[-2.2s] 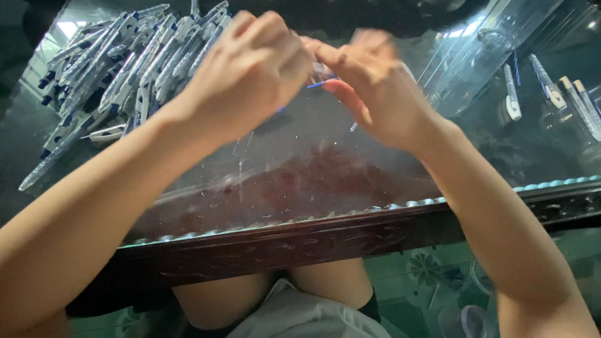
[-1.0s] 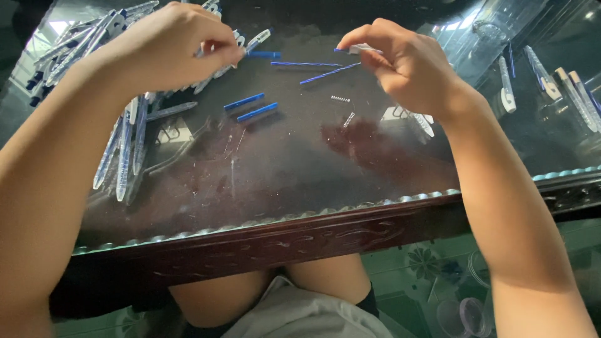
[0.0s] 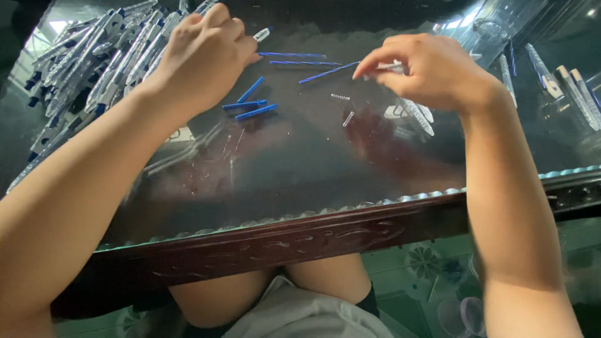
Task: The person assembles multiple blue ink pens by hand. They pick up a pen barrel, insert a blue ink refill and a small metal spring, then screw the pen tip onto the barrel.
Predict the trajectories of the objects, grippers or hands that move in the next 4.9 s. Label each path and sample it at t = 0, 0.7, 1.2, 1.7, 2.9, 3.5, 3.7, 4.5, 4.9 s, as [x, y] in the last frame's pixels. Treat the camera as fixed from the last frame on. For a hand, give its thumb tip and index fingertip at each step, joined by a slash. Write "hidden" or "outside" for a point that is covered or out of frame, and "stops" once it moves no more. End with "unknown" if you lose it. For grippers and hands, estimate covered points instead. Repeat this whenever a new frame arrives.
clear pen barrel with white clip: [394, 68] [427, 66] [420, 90] stops
clear pen barrel with white clip: hidden hidden hidden hidden [337, 84] [358, 53] [358, 54] [383, 66] [383, 77]
blue pen plunger: hidden hidden hidden hidden hidden [272, 60] [256, 83] [256, 93] [256, 93]
thin blue ink refill: [291, 55] [303, 62] stops
thin blue ink refill: hidden hidden hidden hidden hidden [341, 53] [342, 53] [305, 65] [294, 68]
left hand: [255, 55]/[243, 57] [226, 47]/[196, 54] [235, 68]/[224, 41] unknown
right hand: [375, 78]/[356, 83] [416, 63]/[413, 55] [402, 46]/[413, 37] [382, 39]/[384, 53] [343, 89]/[327, 84] [363, 60]/[340, 55] [371, 62]/[339, 53] [375, 76]/[347, 72] [393, 81]/[371, 82]

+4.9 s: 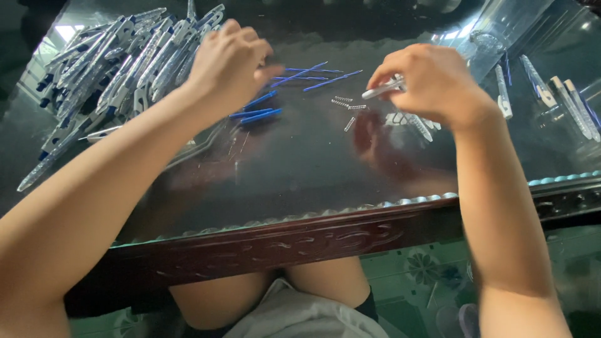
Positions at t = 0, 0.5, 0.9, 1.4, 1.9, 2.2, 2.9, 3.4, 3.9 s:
clear pen barrel with white clip: [390, 87] [411, 68] [411, 59] [422, 62] [417, 80] stops
clear pen barrel with white clip: hidden hidden hidden hidden [248, 24] [341, 42] [343, 74] [358, 62] [376, 71]
blue pen plunger: hidden hidden hidden hidden hidden hidden hidden [295, 58] [266, 94]
left hand: [281, 66]/[264, 61] [242, 75]/[221, 65] [230, 80]/[226, 71] [234, 82]/[218, 76] [243, 37]/[231, 26] [313, 77]/[297, 53] [307, 67]/[293, 71] [269, 43]/[251, 67] [249, 94]/[242, 98]
right hand: [395, 91]/[374, 91] [427, 64]/[413, 61] [408, 55]/[400, 40] [447, 62]/[431, 46] [404, 42]/[410, 33] [318, 59]/[309, 51] [327, 82]/[316, 69] [361, 71]/[324, 59] [356, 72]/[353, 74]

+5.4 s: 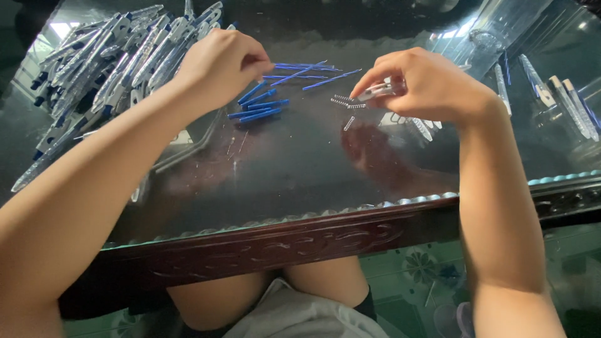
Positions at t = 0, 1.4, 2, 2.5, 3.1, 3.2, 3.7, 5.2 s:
clear pen barrel with white clip: hidden [330, 70] [358, 82] [356, 71] [367, 70] [361, 83] [390, 75] hidden
thin blue ink refill: hidden hidden hidden hidden [334, 67] [326, 81] [300, 57] hidden
left hand: [270, 62]/[265, 71] [313, 81]/[302, 82] [333, 80]/[316, 76] [299, 60]/[278, 87] [283, 93]/[262, 59] [302, 101]/[285, 70] [253, 52]/[256, 56] [333, 101]/[299, 94]
right hand: [396, 102]/[358, 102] [362, 48]/[336, 39] [351, 81]/[338, 94] [360, 77]/[320, 57] [363, 76]/[331, 70] [354, 87]/[325, 80] [389, 84]/[358, 83] [355, 48]/[336, 46]

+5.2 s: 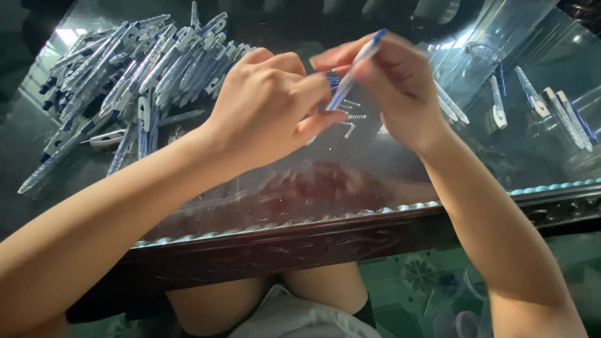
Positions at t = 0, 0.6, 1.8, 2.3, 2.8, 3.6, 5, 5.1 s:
clear pen barrel with white clip: [346, 84] [352, 93] [358, 92] [385, 92] [418, 75] hidden hidden hidden
clear pen barrel with white clip: hidden hidden hidden hidden hidden outside [352, 55] [359, 55]
blue pen plunger: hidden hidden hidden hidden hidden hidden [303, 57] [288, 59]
left hand: [338, 109]/[305, 102] [316, 90]/[295, 96] [305, 77]/[290, 85] [273, 74]/[254, 66] [241, 76]/[219, 61] [305, 9]/outside [281, 49]/[268, 76] [268, 51]/[257, 76]
right hand: [360, 60]/[342, 57] [329, 104]/[323, 88] [341, 95]/[319, 87] [380, 96]/[366, 88] [443, 84]/[415, 59] outside [358, 63]/[318, 63] [377, 62]/[327, 66]

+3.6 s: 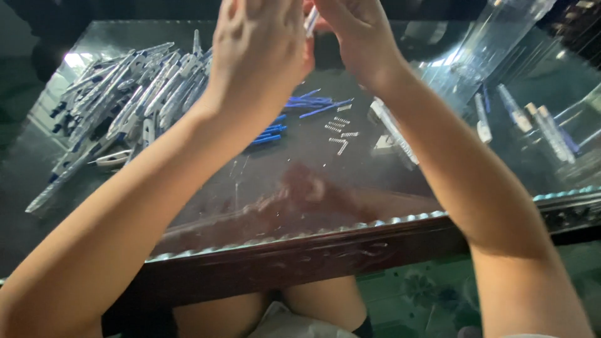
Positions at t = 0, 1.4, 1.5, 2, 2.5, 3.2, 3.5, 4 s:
clear pen barrel with white clip: [311, 21] [347, 73] [354, 73] [338, 89] [369, 86] [423, 73] [420, 85] hidden
blue pen plunger: hidden [301, 75] [287, 77] [308, 102] hidden hidden hidden hidden
thin blue ink refill: hidden hidden hidden hidden [313, 82] [296, 89] [296, 89] hidden
left hand: [302, 32]/[301, 13] [281, 68]/[268, 92] [269, 70]/[258, 92] [312, 106]/[291, 111] [283, 78]/[275, 87] [241, 90]/[219, 90] [234, 90]/[221, 81] [302, 75]/[290, 64]
right hand: outside/[307, 9] [353, 80]/[316, 80] [371, 79]/[324, 83] [329, 105]/[316, 99] [378, 88]/[344, 94] [415, 68]/[418, 70] [407, 57]/[414, 54] [337, 25]/[318, 37]

